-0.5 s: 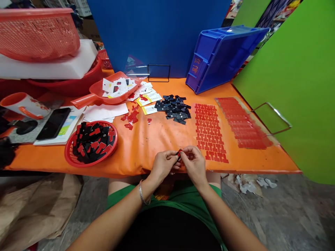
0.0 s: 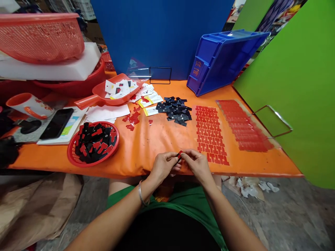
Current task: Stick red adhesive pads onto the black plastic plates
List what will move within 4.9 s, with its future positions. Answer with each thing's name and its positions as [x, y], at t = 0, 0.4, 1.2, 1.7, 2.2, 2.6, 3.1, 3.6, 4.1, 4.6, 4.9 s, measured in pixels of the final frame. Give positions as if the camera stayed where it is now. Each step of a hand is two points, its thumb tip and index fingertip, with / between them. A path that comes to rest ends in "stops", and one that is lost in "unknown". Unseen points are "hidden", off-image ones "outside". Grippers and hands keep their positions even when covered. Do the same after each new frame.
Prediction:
black plastic plate: hidden hidden hidden hidden [170, 119] [168, 144] [180, 156] [184, 156] [184, 156] [207, 151] [205, 150]
left hand: [181, 157]/[182, 158] [182, 159]/[184, 161] [145, 148]/[149, 146] [165, 151]/[169, 150] [168, 153]/[170, 150] [164, 149]/[162, 139] [180, 158]/[181, 157] [189, 158]/[184, 159] [188, 157]/[185, 157] [206, 153]/[207, 153] [205, 151]/[206, 151]
right hand: [182, 153]/[183, 150] [181, 153]/[183, 160] [178, 144]/[176, 147] [176, 118]/[173, 118] [171, 121]/[174, 123] [174, 140]/[171, 143] [184, 153]/[182, 158] [215, 155]/[213, 156] [218, 155]/[215, 156] [217, 155]/[214, 155] [219, 155]/[217, 157]

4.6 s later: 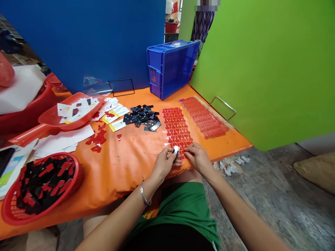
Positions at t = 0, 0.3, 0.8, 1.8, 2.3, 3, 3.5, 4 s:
black plastic plate: [175, 151] [175, 150] [175, 150] [156, 163] stops
red adhesive pad: hidden hidden [195, 147] [158, 162] stops
left hand: [175, 153]/[176, 153] [175, 151]/[175, 151] [175, 151]/[175, 151] [159, 169]/[160, 162] [160, 168]/[161, 162] [159, 168]/[160, 161] [158, 164]/[159, 161] [159, 164]/[160, 162]
right hand: [186, 151]/[184, 152] [187, 151]/[186, 153] [194, 145]/[196, 146] [157, 163]/[163, 161] [158, 162]/[163, 160] [157, 163]/[163, 160] [160, 163]/[161, 162] [160, 158]/[163, 158]

